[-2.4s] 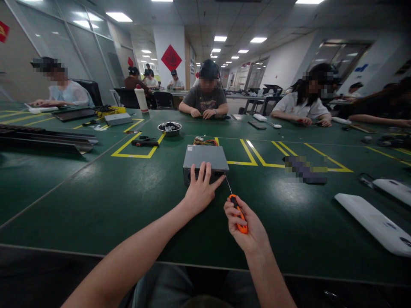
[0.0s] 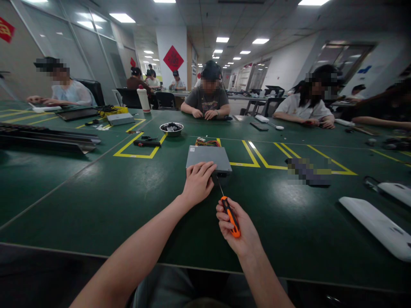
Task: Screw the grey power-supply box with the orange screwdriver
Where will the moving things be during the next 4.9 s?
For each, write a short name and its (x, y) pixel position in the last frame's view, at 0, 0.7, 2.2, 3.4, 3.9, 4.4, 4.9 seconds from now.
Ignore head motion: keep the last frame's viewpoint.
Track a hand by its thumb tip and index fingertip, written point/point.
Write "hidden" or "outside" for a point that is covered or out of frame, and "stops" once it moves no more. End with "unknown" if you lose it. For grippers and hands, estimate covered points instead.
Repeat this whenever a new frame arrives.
orange and black screwdriver: (227, 208) (223, 205) (219, 206) stops
right hand: (227, 201)/(222, 202) (222, 200)/(219, 199) (219, 202)/(218, 201) (220, 201)/(218, 200) (219, 199)/(214, 198) stops

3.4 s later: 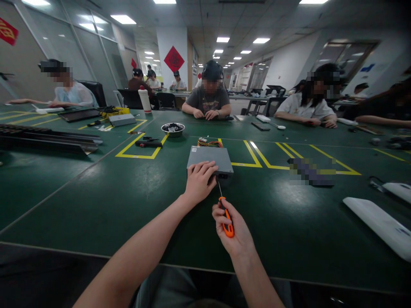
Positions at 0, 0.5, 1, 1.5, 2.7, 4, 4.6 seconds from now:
orange and black screwdriver: (223, 206) (222, 206) (223, 206) (221, 205) (225, 206) (240, 208) (238, 207)
right hand: (223, 202)/(221, 201) (222, 200)/(217, 199) (225, 201)/(218, 200) (222, 201)/(215, 199) (225, 199)/(219, 197) (239, 203)/(235, 200) (237, 201)/(235, 199)

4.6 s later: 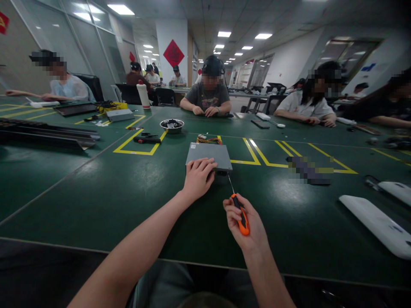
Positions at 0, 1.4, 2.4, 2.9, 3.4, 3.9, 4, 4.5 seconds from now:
orange and black screwdriver: (236, 204) (239, 206) (241, 203) (239, 204) (242, 204) (245, 201) stops
left hand: (213, 173)/(217, 166) (212, 174)/(218, 167) (211, 174)/(218, 167) (211, 174)/(219, 166) (211, 175)/(219, 166) (216, 178)/(221, 165) (217, 180)/(223, 168) (216, 190)/(230, 177)
right hand: (235, 197)/(233, 196) (235, 213)/(241, 205) (240, 209)/(239, 201) (236, 210)/(237, 201) (240, 210)/(243, 199) (245, 209)/(245, 201) (241, 209)/(246, 202) (248, 208)/(245, 201)

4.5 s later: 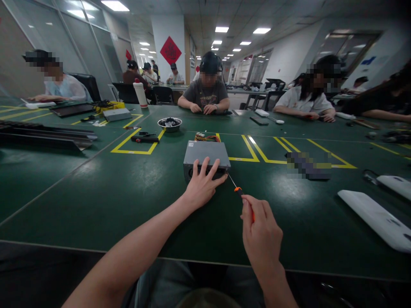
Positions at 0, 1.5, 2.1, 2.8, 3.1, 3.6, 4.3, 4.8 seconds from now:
orange and black screwdriver: (243, 198) (239, 200) (250, 202) (229, 200) (229, 198) (222, 200) stops
left hand: (214, 188)/(228, 175) (216, 188)/(227, 173) (217, 189)/(228, 173) (206, 175)/(214, 161) (207, 176)/(215, 162) (207, 177)/(217, 164) stops
right hand: (245, 205)/(243, 198) (238, 207)/(238, 199) (248, 210)/(251, 202) (230, 208)/(230, 200) (230, 206)/(230, 198) (221, 206)/(222, 198) stops

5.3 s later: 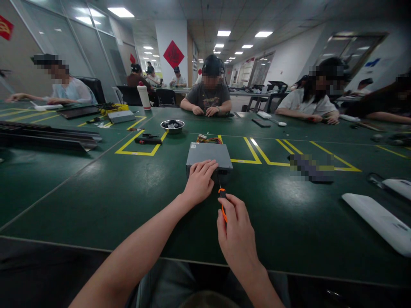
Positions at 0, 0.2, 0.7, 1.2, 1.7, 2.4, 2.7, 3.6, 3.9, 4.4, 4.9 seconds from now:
orange and black screwdriver: (223, 199) (227, 197) (226, 199) (223, 198) (223, 200) (222, 203) (220, 203) (223, 204) (222, 203) (224, 202) (236, 206)
right hand: (222, 211)/(220, 199) (225, 211)/(222, 200) (225, 210)/(223, 198) (223, 213)/(219, 196) (221, 212)/(221, 195) (217, 211)/(223, 204) (217, 207)/(220, 205) (223, 200)/(221, 200) (222, 199)/(220, 198) (223, 198)/(222, 196) (236, 202)/(233, 203)

